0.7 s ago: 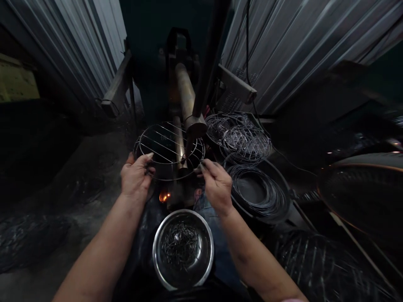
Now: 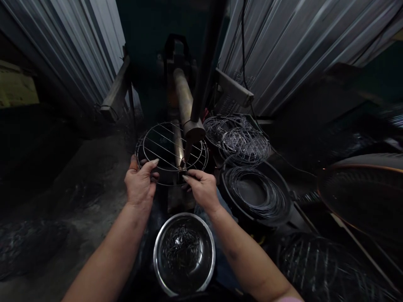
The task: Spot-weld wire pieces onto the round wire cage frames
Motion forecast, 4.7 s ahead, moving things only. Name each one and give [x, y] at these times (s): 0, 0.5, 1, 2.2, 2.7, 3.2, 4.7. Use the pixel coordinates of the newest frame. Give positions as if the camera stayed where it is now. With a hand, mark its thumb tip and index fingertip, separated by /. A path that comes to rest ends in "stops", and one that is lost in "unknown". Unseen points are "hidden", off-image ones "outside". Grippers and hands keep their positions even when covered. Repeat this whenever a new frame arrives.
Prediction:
round wire cage frame: [172, 154] [174, 151] [174, 154] [176, 152] [162, 161] hidden [172, 160]
left hand: [158, 161]/[145, 156] [159, 157]/[146, 154] [159, 155]/[146, 156] [153, 151]/[145, 149] [146, 169]/[132, 166] unknown
right hand: [184, 177]/[182, 175] [185, 170]/[184, 170] [188, 173]/[185, 171] [185, 217]/[180, 214] [185, 238]/[179, 234] [224, 219]/[221, 212] [184, 183]/[180, 185]

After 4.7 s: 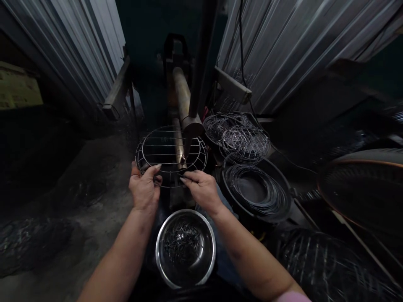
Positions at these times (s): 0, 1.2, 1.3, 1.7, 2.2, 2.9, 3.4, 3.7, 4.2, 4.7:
round wire cage frame: [171, 156] [171, 150] [172, 148] [171, 150] [171, 152] [171, 151] [171, 148] [172, 147] [173, 151] [174, 151]
left hand: [161, 166]/[144, 163] [159, 158]/[144, 155] [159, 156]/[143, 154] [159, 155]/[144, 153] [156, 151]/[142, 148] [159, 158]/[144, 155] [158, 154]/[145, 152] stops
right hand: [183, 178]/[180, 180] [187, 168]/[186, 167] [187, 166]/[185, 166] [185, 165]/[184, 165] [194, 173]/[196, 167] [185, 168]/[183, 167] [185, 167]/[182, 168] [185, 164]/[183, 165] [189, 171]/[183, 170] [192, 180]/[187, 174]

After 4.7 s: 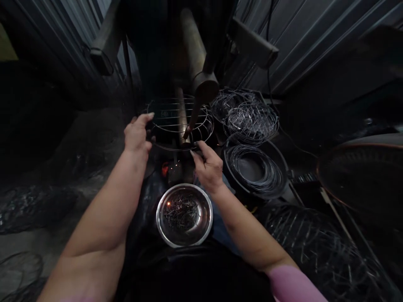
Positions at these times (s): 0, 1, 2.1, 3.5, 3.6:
right hand: [195, 155]/[189, 149] [176, 205]/[176, 202] [195, 194]/[193, 195] [190, 148]/[185, 146] [189, 146]/[186, 144]

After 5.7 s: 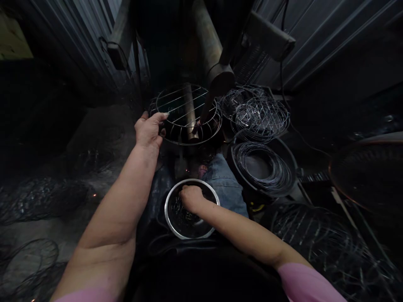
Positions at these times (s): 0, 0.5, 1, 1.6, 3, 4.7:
round wire cage frame: [185, 115] [184, 116] [184, 112] [181, 107] [185, 113] [189, 132]
left hand: [167, 114]/[155, 113] [170, 124]/[154, 123] [172, 120]/[157, 119] [172, 118]/[154, 113] [172, 116]/[158, 116] [192, 145]/[176, 130]
right hand: [184, 196]/[182, 198] [200, 163]/[191, 162] [197, 134]/[195, 134] [196, 130]/[196, 131] [196, 139]/[194, 137] [205, 198]/[200, 187]

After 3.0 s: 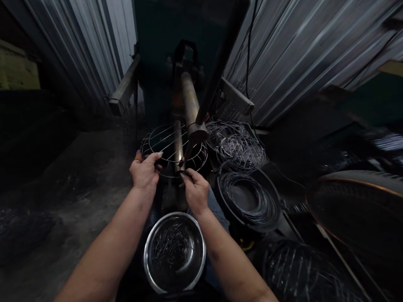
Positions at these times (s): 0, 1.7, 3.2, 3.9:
round wire cage frame: [174, 150] [177, 165] [179, 170] [181, 171]
left hand: [161, 153]/[149, 152] [180, 178]/[166, 162] [179, 180]/[167, 169] [184, 181]/[172, 174]
right hand: [183, 174]/[181, 171] [191, 237]/[186, 224] [203, 176]/[201, 173] [200, 169]/[198, 167]

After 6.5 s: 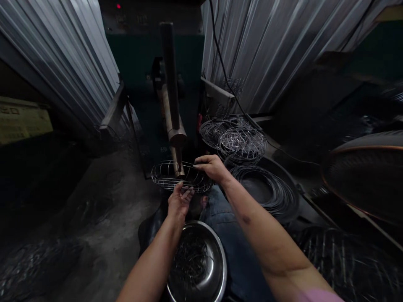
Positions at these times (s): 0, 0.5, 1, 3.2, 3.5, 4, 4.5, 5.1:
left hand: [183, 181]/[183, 185] [179, 180]/[184, 185] [191, 191]/[183, 179] [186, 183]/[174, 177] [184, 182]/[174, 178] [178, 182]/[171, 181] [177, 183]/[173, 184] [174, 183]/[174, 184]
right hand: [193, 167]/[193, 166] [184, 164]/[182, 163] [214, 183]/[212, 179] [194, 167]/[193, 167] [189, 164]/[188, 164] [190, 166]/[189, 167] [198, 169]/[196, 167] [200, 170]/[199, 168]

